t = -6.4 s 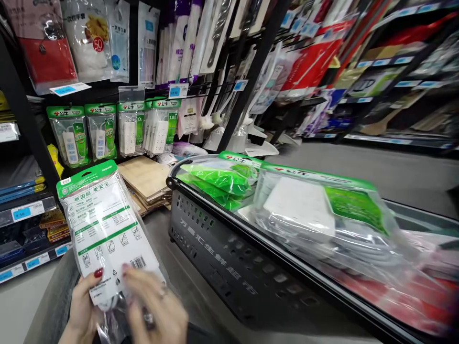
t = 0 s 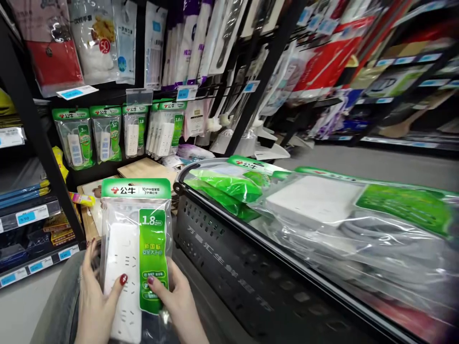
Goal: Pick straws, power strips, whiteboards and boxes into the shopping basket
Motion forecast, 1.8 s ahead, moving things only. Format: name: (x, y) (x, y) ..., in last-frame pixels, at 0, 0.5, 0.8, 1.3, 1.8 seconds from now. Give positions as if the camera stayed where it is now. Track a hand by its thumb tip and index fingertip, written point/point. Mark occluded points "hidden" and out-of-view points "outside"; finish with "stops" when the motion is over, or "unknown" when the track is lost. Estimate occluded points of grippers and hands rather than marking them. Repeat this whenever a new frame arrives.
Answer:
white power strip in green-topped bag: (136, 258) (108, 266) (124, 274) (127, 283) (127, 288)
left hand: (120, 273)/(99, 243) (98, 286)/(98, 267) (105, 301)/(112, 263) (109, 297)/(117, 266) (109, 296)/(117, 266)
right hand: (146, 274)/(147, 261) (141, 292)/(132, 290) (151, 273)/(141, 268) (148, 269)/(138, 267) (149, 267)/(139, 271)

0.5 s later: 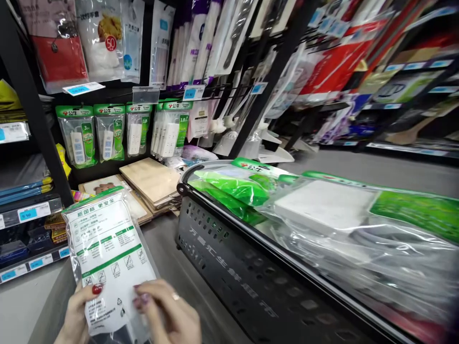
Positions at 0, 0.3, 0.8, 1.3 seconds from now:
white power strip in green-topped bag: (111, 266) (127, 274) (130, 284) (130, 289)
left hand: (100, 285)/(101, 266) (107, 302)/(114, 263) (112, 297)/(120, 266) (111, 296)/(120, 266)
right hand: (145, 294)/(136, 291) (156, 274)/(144, 269) (152, 270)/(141, 267) (152, 268)/(142, 272)

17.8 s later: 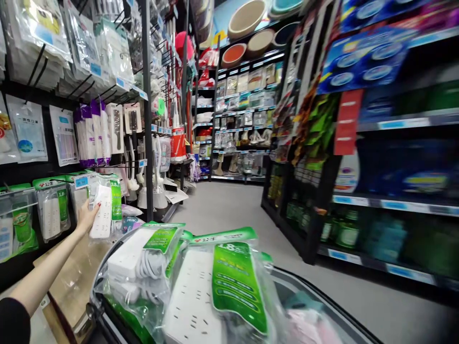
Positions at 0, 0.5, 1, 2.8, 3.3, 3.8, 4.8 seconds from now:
white power strip in green-topped bag: (105, 207) (80, 219) hidden hidden hidden hidden hidden
left hand: (96, 203)/(94, 199) (75, 232)/(74, 221) unknown

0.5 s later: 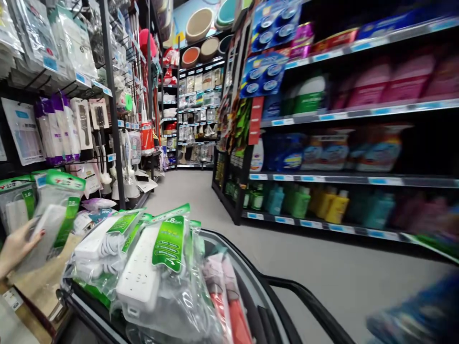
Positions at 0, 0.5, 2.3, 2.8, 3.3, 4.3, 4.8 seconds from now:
white power strip in green-topped bag: (52, 218) hidden hidden hidden hidden hidden (219, 297)

